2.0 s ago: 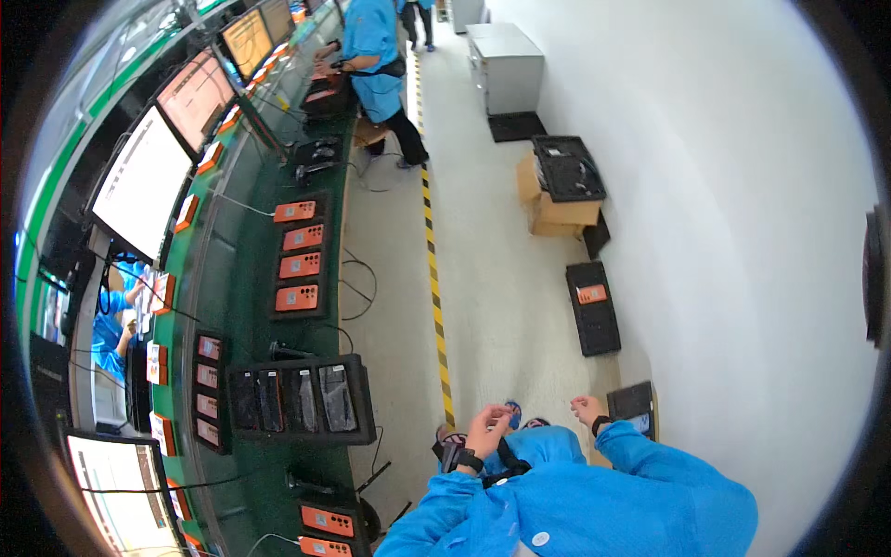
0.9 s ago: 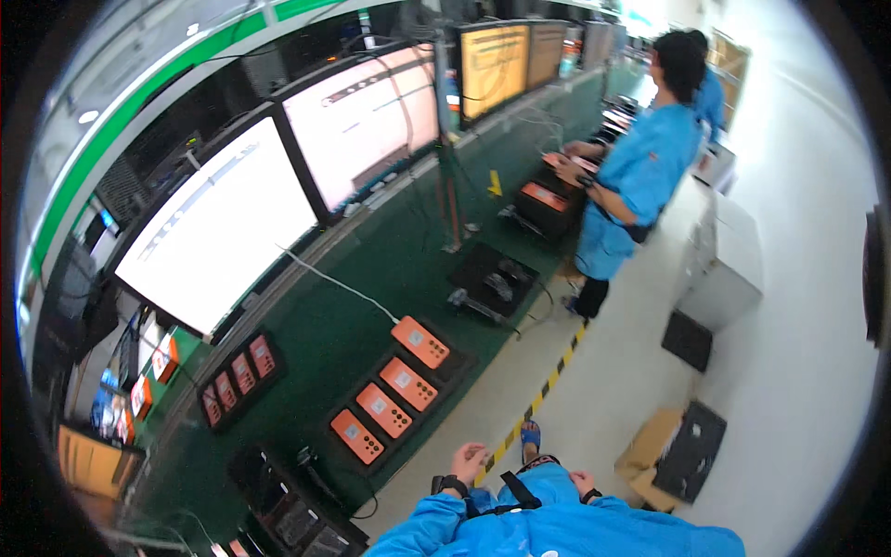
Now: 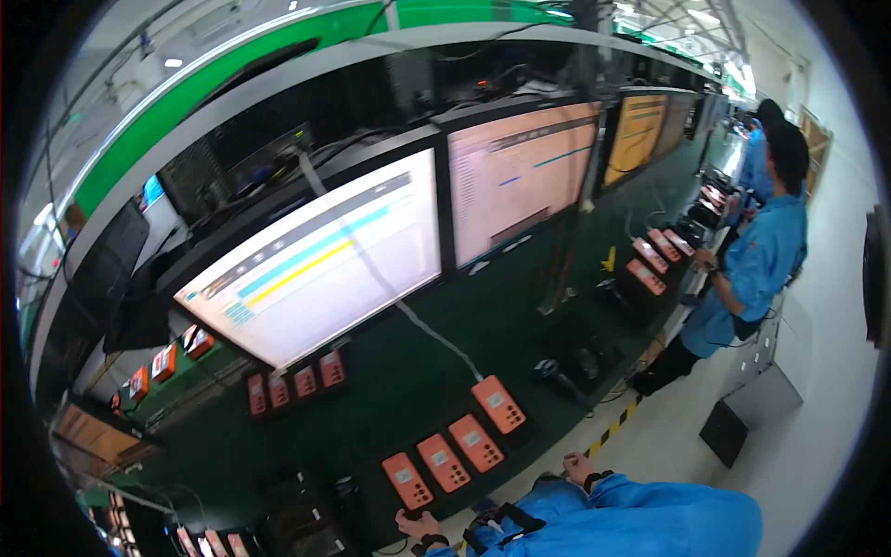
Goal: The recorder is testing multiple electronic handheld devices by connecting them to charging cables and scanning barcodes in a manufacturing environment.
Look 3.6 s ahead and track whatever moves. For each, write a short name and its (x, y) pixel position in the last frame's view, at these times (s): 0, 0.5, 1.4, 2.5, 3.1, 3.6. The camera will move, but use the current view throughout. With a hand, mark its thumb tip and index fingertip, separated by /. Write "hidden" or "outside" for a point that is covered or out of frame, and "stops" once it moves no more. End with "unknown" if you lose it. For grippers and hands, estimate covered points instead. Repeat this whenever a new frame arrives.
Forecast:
left hand: (424, 513)/(400, 512) (416, 514)/(395, 513) (449, 477)/(426, 455) (433, 530)/(392, 523) stops
right hand: (563, 463)/(566, 458) (535, 441)/(549, 427) (567, 392)/(575, 410) (596, 556)/(555, 550) (569, 521)/(522, 516) (545, 547)/(499, 539)

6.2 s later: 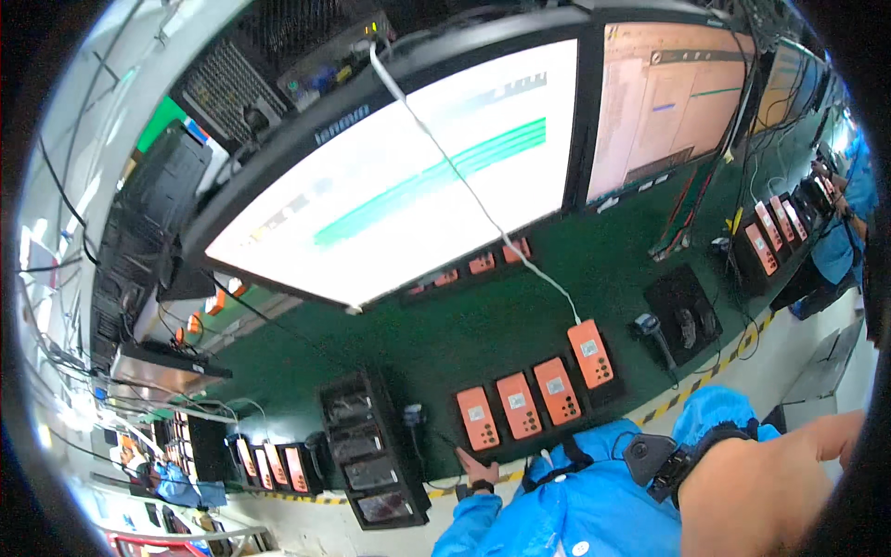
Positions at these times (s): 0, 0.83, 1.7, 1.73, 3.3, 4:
white charging cable: (471, 192) (471, 192) (471, 192) (471, 192) (459, 269) hidden
orange phone: (590, 352) (585, 358) (595, 380) (595, 378) hidden hidden
left hand: (498, 465)/(455, 452) (483, 463)/(451, 457) (469, 471)/(448, 465) (470, 470)/(449, 464) (513, 516)/(512, 510) (513, 556)/(514, 551)

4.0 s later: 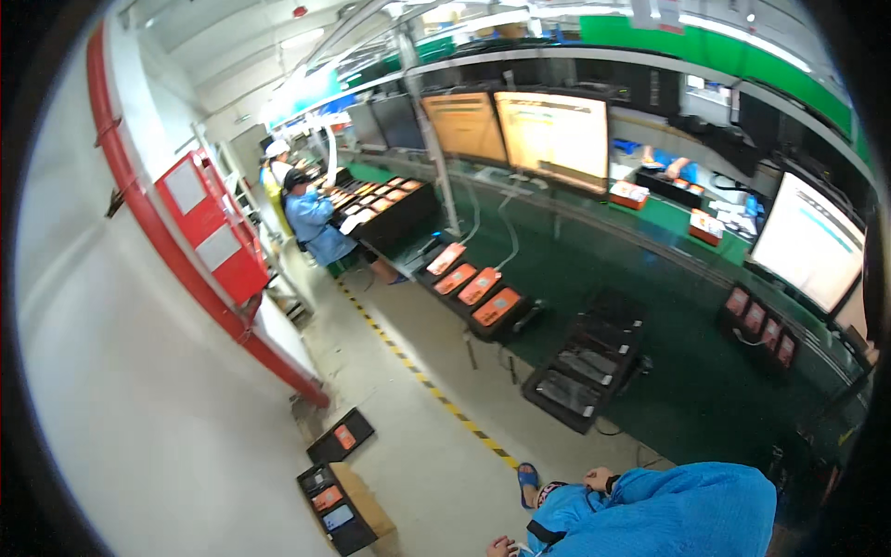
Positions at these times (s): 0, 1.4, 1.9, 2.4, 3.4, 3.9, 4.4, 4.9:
white charging cable: (473, 209) (473, 209) (473, 209) (473, 209) (487, 186) (490, 190) (491, 193) (496, 204)
left hand: (505, 541)/(505, 539) (427, 307)/(429, 303) (449, 284)/(449, 269) (447, 292)/(453, 277) (454, 277)/(457, 274) (448, 291)/(451, 289) (440, 267)/(440, 270) (434, 277)/(433, 277)
right hand: (580, 481)/(583, 482) (471, 310)/(477, 305) (457, 311)/(466, 302) (456, 299)/(469, 300) (470, 260)/(476, 264) (484, 263)/(479, 272) (470, 282)/(476, 297) (465, 299)/(472, 305)

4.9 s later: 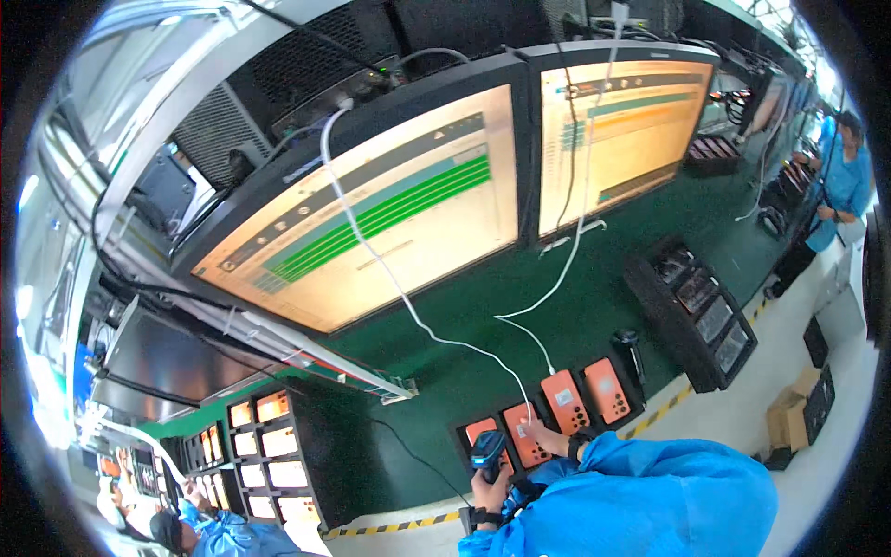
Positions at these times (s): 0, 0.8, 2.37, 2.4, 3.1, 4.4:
white charging cable: (414, 313) (403, 315) (403, 315) (403, 315) (403, 315) (407, 341)
barcode scanner with blue light: (489, 455) (499, 461) (503, 462) (504, 462) (502, 461) (421, 441)
left hand: (504, 467)/(497, 468) (516, 472)/(510, 468) (517, 475)/(511, 470) (517, 475)/(510, 470) (513, 479)/(506, 475) (523, 442)/(522, 428)
right hand: (522, 431)/(518, 423) (523, 428)/(524, 420) (525, 425)/(527, 413) (524, 426)/(526, 414) (530, 417)/(530, 408) (533, 411)/(534, 419)

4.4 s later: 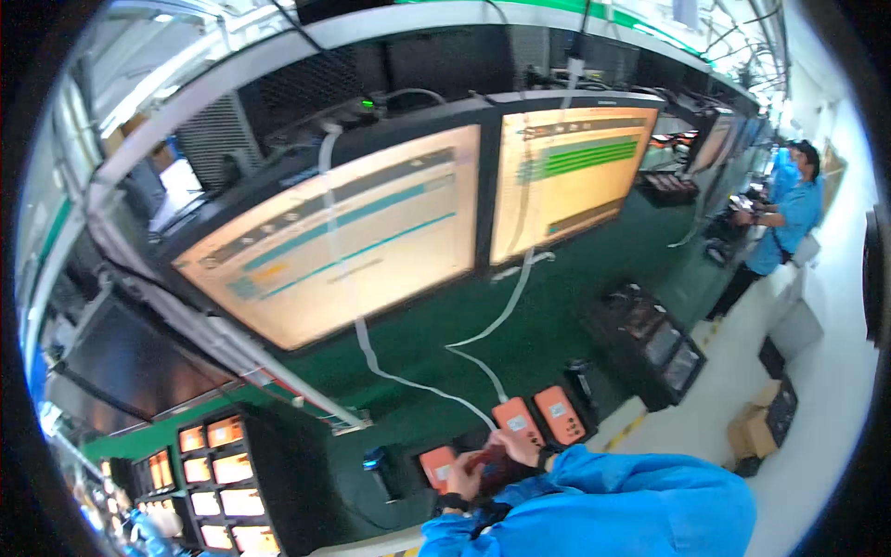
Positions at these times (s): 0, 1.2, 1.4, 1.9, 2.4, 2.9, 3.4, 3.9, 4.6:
white charging cable: (370, 362) (361, 285) stops
white charging cable: (518, 290) (519, 291) (509, 282) (599, 284) (547, 277) (593, 276) (539, 312) (602, 249) (555, 288)
black foam tray of orange phones: (501, 446) (501, 446) (501, 446) (502, 444) (452, 364) stops
orange phone: (440, 468) (440, 468) (440, 468) (443, 474) (402, 391) stops
orange phone: (487, 462) (487, 444) (487, 444) (482, 445) (431, 363) stops
black barcode scanner: (581, 382) (581, 382) (581, 382) (581, 382) (581, 382) (578, 387) (579, 413) (589, 369) (589, 369)
left hand: (483, 467)/(481, 453) (457, 449)/(432, 435) (431, 498)/(408, 489) (429, 503)/(422, 511) (408, 461)/(390, 453) (467, 507)/(464, 505) (481, 472)/(481, 469) (562, 428)/(538, 424) (559, 440)/(549, 431)
right hand: (491, 437)/(492, 446) (502, 391)/(509, 388) (490, 396)/(498, 400) (580, 424)/(592, 424) (553, 372)/(561, 369) (576, 402)/(578, 392) (577, 428)/(577, 418) (590, 376)/(591, 385) (565, 406)/(561, 407)

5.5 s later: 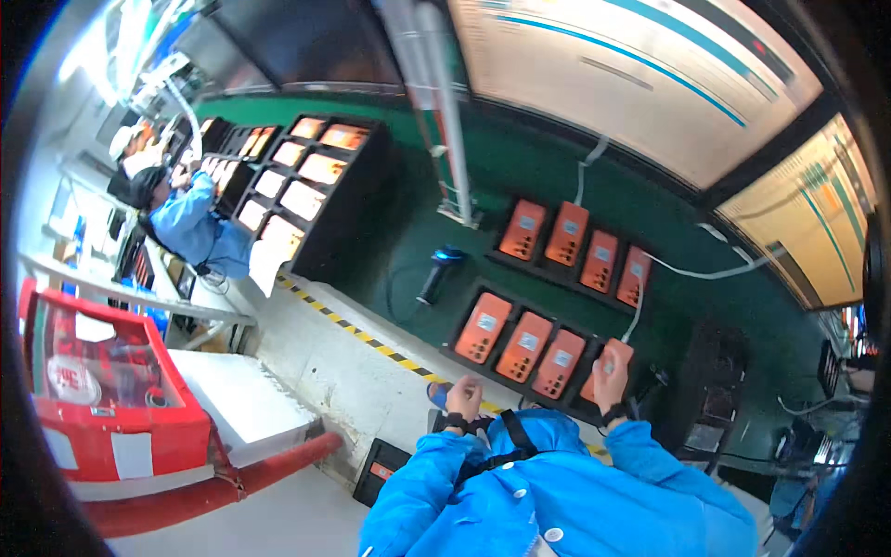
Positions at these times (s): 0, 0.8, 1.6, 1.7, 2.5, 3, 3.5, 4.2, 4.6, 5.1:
white charging cable: (696, 274) (626, 274) (626, 274) (626, 274) (626, 274) (626, 274) (626, 274) (626, 274) hidden hidden
orange phone: (608, 370) hidden hidden hidden hidden (587, 366) (587, 366) (587, 366) (587, 366) hidden
black foam tray of orange phones with paper slip: (312, 188) (312, 188) (314, 191) (314, 191) (294, 261) (286, 300) (367, 400) (524, 466) (610, 478) (689, 427)
left hand: (481, 387)/(478, 380) (332, 349)/(336, 344) (324, 300)/(331, 309) (319, 296)/(326, 305) (279, 353)/(287, 347) (269, 362)/(275, 346) (303, 368)/(320, 352) (505, 382)/(518, 374) (619, 410)/(627, 406) (668, 368)/(671, 361)
right hand: (597, 362)/(607, 349) (369, 295)/(369, 290) (398, 134)/(409, 137) (407, 131)/(412, 137) (412, 226)/(411, 236) (393, 295)/(395, 290) (472, 487)/(468, 480) (486, 522)/(488, 514) (537, 531)/(542, 520) (653, 493)/(650, 482)

